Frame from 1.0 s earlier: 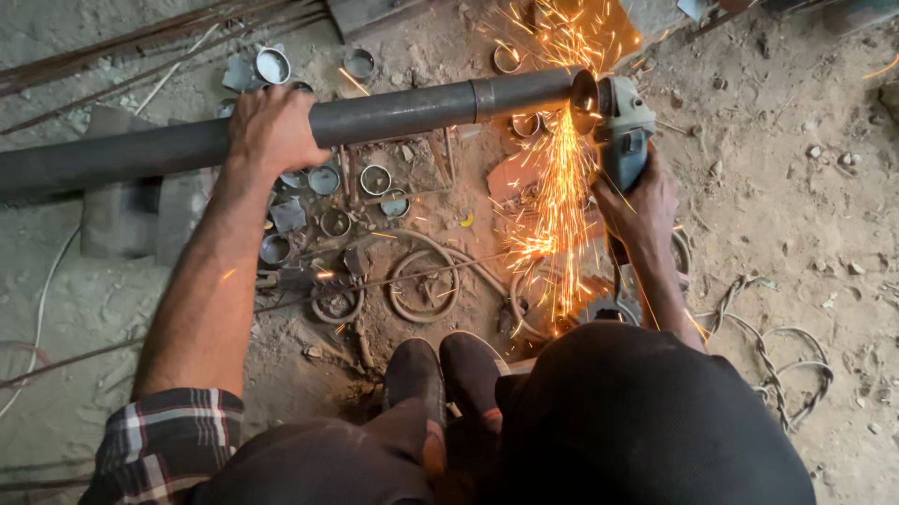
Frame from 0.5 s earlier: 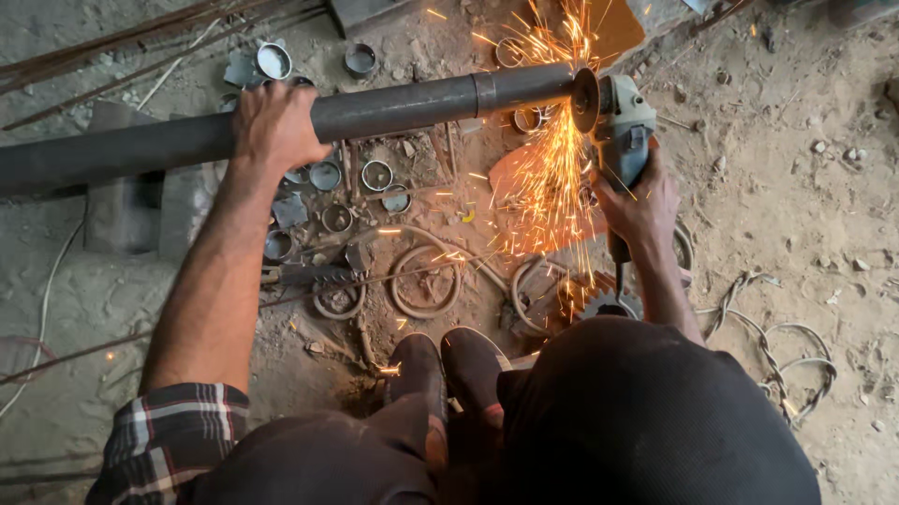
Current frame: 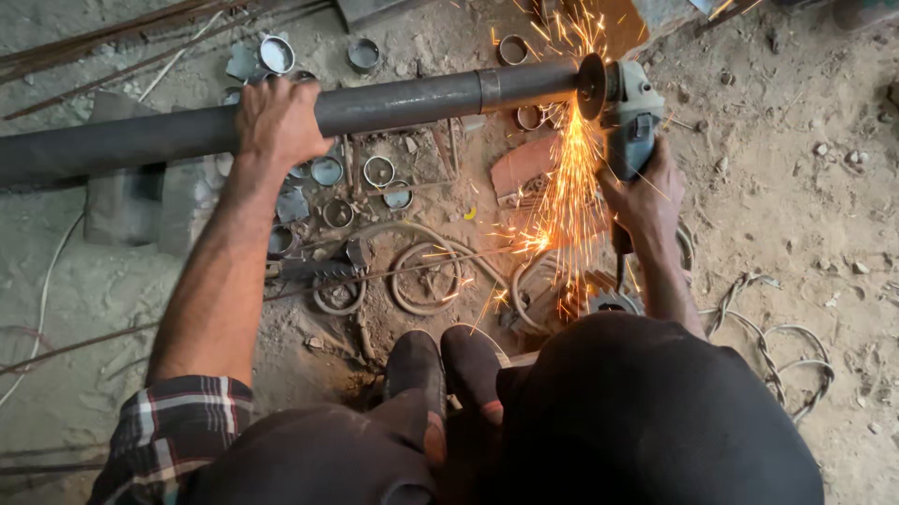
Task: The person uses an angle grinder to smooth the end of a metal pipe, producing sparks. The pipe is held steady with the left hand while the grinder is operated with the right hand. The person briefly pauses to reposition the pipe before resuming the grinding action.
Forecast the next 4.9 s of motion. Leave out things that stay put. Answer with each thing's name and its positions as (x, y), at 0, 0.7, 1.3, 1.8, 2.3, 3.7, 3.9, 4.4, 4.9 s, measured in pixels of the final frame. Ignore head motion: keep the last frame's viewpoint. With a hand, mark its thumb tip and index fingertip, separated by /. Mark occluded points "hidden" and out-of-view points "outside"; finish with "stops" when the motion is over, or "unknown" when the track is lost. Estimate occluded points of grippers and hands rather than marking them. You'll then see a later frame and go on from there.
angle grinder: (628, 126) (630, 130) (633, 126) (618, 216) (613, 284) (616, 206) (616, 200) (615, 186) (606, 171)
left hand: (325, 137)/(311, 104) (328, 135)/(312, 100) (328, 135)/(311, 99) (318, 142)/(309, 108) (299, 148)/(288, 104) (287, 149)/(275, 106) stops
right hand: (604, 170)/(640, 147) (604, 173)/(652, 146) (609, 168)/(648, 148) (629, 218)/(619, 230) (636, 275)/(618, 279) (605, 242)/(641, 227) (614, 245)/(640, 215) (625, 228)/(639, 214) (612, 220)/(629, 210)

